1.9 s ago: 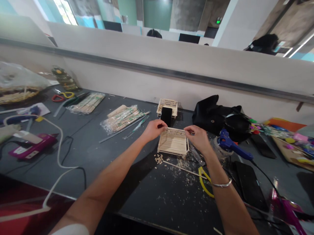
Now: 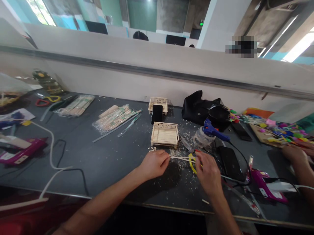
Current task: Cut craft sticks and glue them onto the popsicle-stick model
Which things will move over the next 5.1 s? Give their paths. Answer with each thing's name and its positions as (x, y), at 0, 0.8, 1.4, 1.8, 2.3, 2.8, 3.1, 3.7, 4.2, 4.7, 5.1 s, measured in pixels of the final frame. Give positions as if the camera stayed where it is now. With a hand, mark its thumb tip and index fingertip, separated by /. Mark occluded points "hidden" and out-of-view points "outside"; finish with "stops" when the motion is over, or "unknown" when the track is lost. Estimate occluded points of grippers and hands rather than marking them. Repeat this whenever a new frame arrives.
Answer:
yellow and red handled scissors: (193, 159) (206, 159) (182, 165) (177, 164) (177, 164) (178, 165) (178, 167) (178, 167) (179, 167) (177, 168) (183, 175)
thin wooden craft stick: (181, 157) (169, 138) (168, 134) (171, 139) (176, 145) (180, 147) (180, 149) (181, 150) (183, 150) (181, 147) (166, 118)
left hand: (168, 158)/(167, 164) (165, 148)/(165, 154) (164, 145)/(164, 150) (166, 148)/(165, 155) (169, 152)/(165, 160) (167, 154)/(168, 157) (169, 155)/(169, 159) (169, 156)/(169, 161) (169, 157)/(169, 161) (167, 153)/(166, 160) (152, 130)/(153, 135)
right hand: (195, 158)/(190, 153) (204, 162)/(204, 151) (177, 167)/(177, 157) (173, 165)/(171, 153) (178, 167)/(169, 152) (180, 170)/(170, 152) (179, 172)/(171, 155) (180, 173)/(171, 155) (179, 173)/(171, 156) (178, 175)/(171, 154) (188, 182)/(177, 162)

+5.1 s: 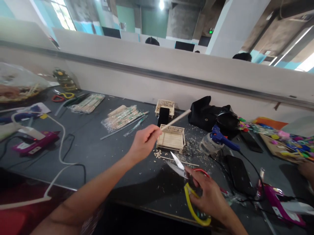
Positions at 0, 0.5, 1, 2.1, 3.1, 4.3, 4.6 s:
yellow and red handled scissors: (188, 181) (187, 181) (187, 181) (187, 180) (203, 163) (182, 168) (182, 169)
thin wooden craft stick: (174, 121) (177, 148) (176, 150) (168, 146) hidden (169, 153) (170, 153)
left hand: (160, 132)/(160, 137) (172, 151)/(172, 153) (172, 153)/(173, 155) (172, 141)/(173, 146) (172, 139)/(172, 146) (174, 156)/(175, 158) (174, 155)/(175, 159)
right hand: (192, 190)/(182, 167) (183, 152)/(178, 146) (181, 153)/(177, 150) (198, 189)/(188, 170) (198, 169)/(196, 158) (182, 170)/(177, 156) (182, 170)/(176, 157)

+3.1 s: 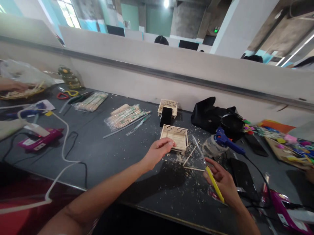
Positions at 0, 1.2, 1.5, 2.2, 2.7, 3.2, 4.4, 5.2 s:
yellow and red handled scissors: (207, 166) (185, 170) stops
left hand: (176, 141)/(175, 148) (177, 157)/(177, 160) (177, 157)/(178, 161) (177, 159)/(177, 161) (178, 157)/(178, 162) (177, 157)/(177, 159) (178, 158)/(177, 158) (178, 159)/(177, 159)
right hand: (200, 172)/(199, 160) (184, 172)/(180, 158) (184, 172)/(178, 158) (185, 173)/(179, 160) (188, 173)/(180, 158) stops

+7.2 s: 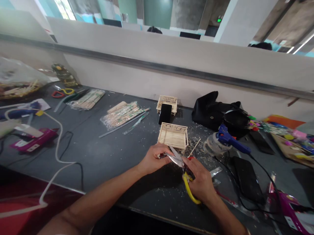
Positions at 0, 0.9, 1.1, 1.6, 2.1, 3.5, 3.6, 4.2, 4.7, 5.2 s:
yellow and red handled scissors: (184, 170) (184, 171) (184, 170) (184, 170) (184, 171) (181, 173) (181, 175) (181, 177) stops
thin wooden craft stick: (163, 155) (163, 155) (163, 154) hidden hidden hidden hidden (176, 143) (175, 123) (175, 125)
left hand: (176, 159)/(174, 160) (178, 160)/(172, 162) (178, 159)/(173, 160) (177, 158)/(172, 160) (177, 158)/(172, 159) (157, 137)/(161, 137) (161, 139)/(164, 139) (171, 145)/(173, 146) (167, 122)/(169, 121) (167, 125)/(168, 125)
right hand: (189, 172)/(179, 158) (188, 173)/(177, 160) (187, 173)/(177, 160) (188, 173)/(177, 159) (188, 174)/(177, 161) (187, 179)/(175, 165) (188, 182)/(175, 167) (182, 143)/(177, 143) (185, 124)/(181, 125) (185, 125)/(180, 127)

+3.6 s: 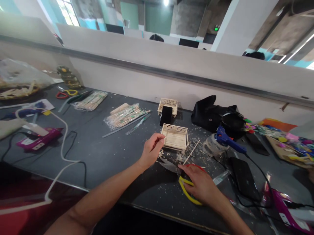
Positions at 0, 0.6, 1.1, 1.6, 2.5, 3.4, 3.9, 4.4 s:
blue hot glue gun: (227, 140) (227, 140) (227, 140) (227, 140) (227, 140) (227, 140) (238, 130) (194, 134)
thin wooden craft stick: hidden (177, 143) (176, 125) (176, 126) (177, 126) (178, 126) (178, 126) (176, 120)
left hand: (163, 139)/(165, 140) (172, 145)/(174, 146) (168, 123)/(170, 123) (168, 126)/(169, 126) (169, 125)/(169, 126) (169, 125)/(169, 126) (169, 125)/(169, 126) (170, 124)/(169, 124)
right hand: (188, 181)/(176, 166) (183, 143)/(178, 143) (186, 126)/(181, 127) (185, 127)/(181, 128) (186, 129)/(182, 130) (227, 145)/(233, 132) (229, 135)/(226, 135) (188, 138)/(188, 138)

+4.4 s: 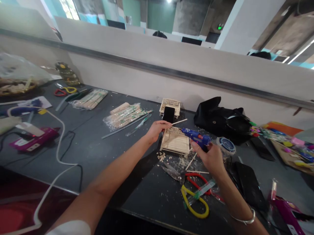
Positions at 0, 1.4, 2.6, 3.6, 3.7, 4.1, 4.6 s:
blue hot glue gun: (198, 138) (189, 131) (192, 131) (197, 132) (198, 132) (200, 133) (202, 134)
right hand: (192, 142)/(191, 141) (184, 134)/(182, 135) (187, 134)/(185, 134) (191, 136)/(191, 140) (192, 136)/(191, 140) (194, 136)/(194, 143) (196, 137)/(196, 143)

